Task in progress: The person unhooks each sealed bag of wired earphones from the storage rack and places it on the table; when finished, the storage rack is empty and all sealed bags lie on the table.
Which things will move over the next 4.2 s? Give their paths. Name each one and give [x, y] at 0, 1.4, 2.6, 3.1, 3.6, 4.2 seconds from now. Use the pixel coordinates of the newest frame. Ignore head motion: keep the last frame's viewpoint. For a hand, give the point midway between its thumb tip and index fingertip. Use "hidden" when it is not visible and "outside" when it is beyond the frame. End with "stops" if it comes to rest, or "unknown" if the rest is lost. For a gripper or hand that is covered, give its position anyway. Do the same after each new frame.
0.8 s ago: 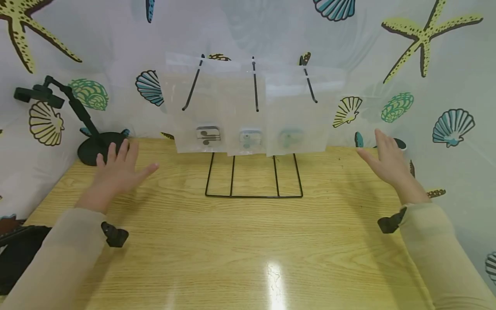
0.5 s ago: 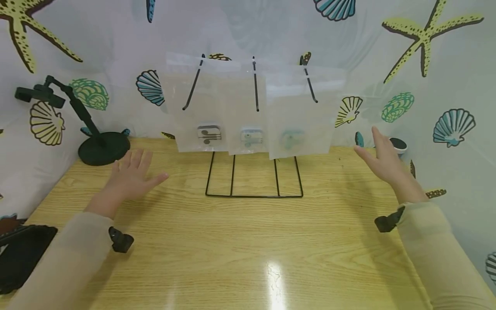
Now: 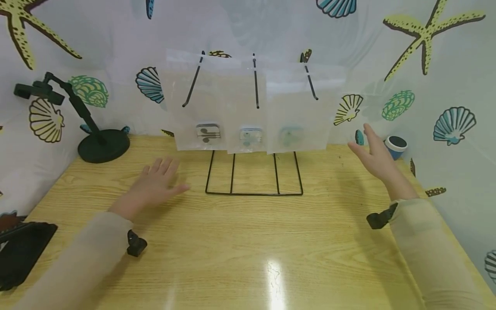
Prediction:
sealed bag of light blue earphones: [300, 113] [300, 113] [301, 116] [305, 121] [308, 128] [311, 138]
left hand: [178, 171] [203, 178] unknown
right hand: [334, 134] [314, 118] [310, 125] [315, 129] [318, 134] [324, 142]

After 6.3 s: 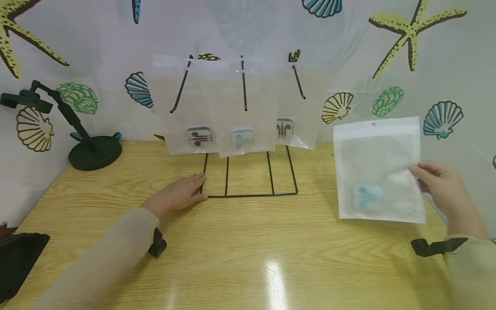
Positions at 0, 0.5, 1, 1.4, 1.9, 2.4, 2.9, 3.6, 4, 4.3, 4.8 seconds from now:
sealed bag of light blue earphones: [379, 171] [359, 166] [345, 167] [337, 171] [333, 171] [327, 170] [327, 170] [327, 174] stops
right hand: [378, 166] [358, 156] [343, 155] [336, 161] [333, 164] [328, 164] [330, 166] [337, 157] [332, 141] [322, 131] [304, 117]

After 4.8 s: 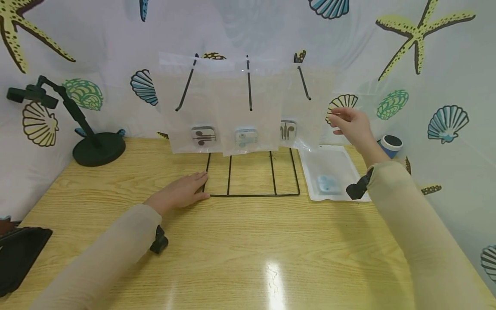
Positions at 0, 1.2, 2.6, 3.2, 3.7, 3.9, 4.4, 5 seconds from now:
sealed bag of black earphones: [303, 108] [302, 111] [308, 118] [311, 122] [314, 127] [315, 130] [318, 141] [322, 149]
right hand: [308, 118] [300, 116] [309, 119] [313, 122] [316, 126] [318, 129] [323, 137] [326, 144]

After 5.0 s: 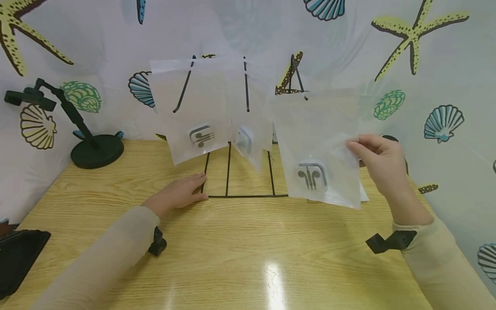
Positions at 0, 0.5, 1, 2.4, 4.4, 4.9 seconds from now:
sealed bag of black earphones: [319, 149] [326, 156] [358, 163] hidden [397, 199] [398, 198]
right hand: [324, 144] [332, 149] [360, 155] unknown

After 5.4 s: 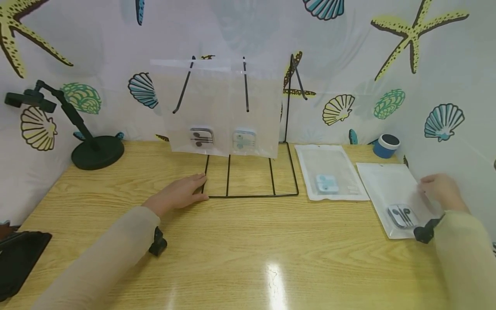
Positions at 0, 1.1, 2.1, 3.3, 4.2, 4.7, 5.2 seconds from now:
sealed bag of light blue earphones: [254, 113] [254, 113] [254, 113] [253, 114] [256, 117] [259, 122] [261, 128]

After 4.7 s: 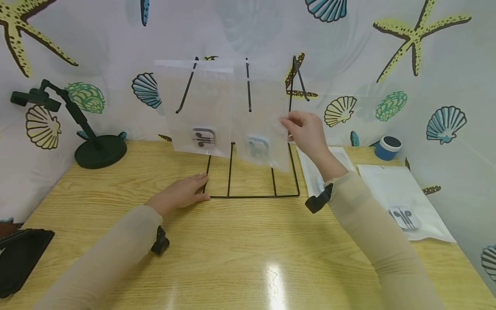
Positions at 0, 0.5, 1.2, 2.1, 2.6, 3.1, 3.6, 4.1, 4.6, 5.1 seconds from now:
sealed bag of light blue earphones: [260, 123] [263, 129] [263, 137] [263, 151] [265, 156] [270, 164] [290, 185] [314, 211] [340, 233] [351, 249]
right hand: [264, 124] [266, 128] [269, 134] [274, 146] [276, 151] [285, 159] [302, 174] [320, 194] [343, 212] [353, 224]

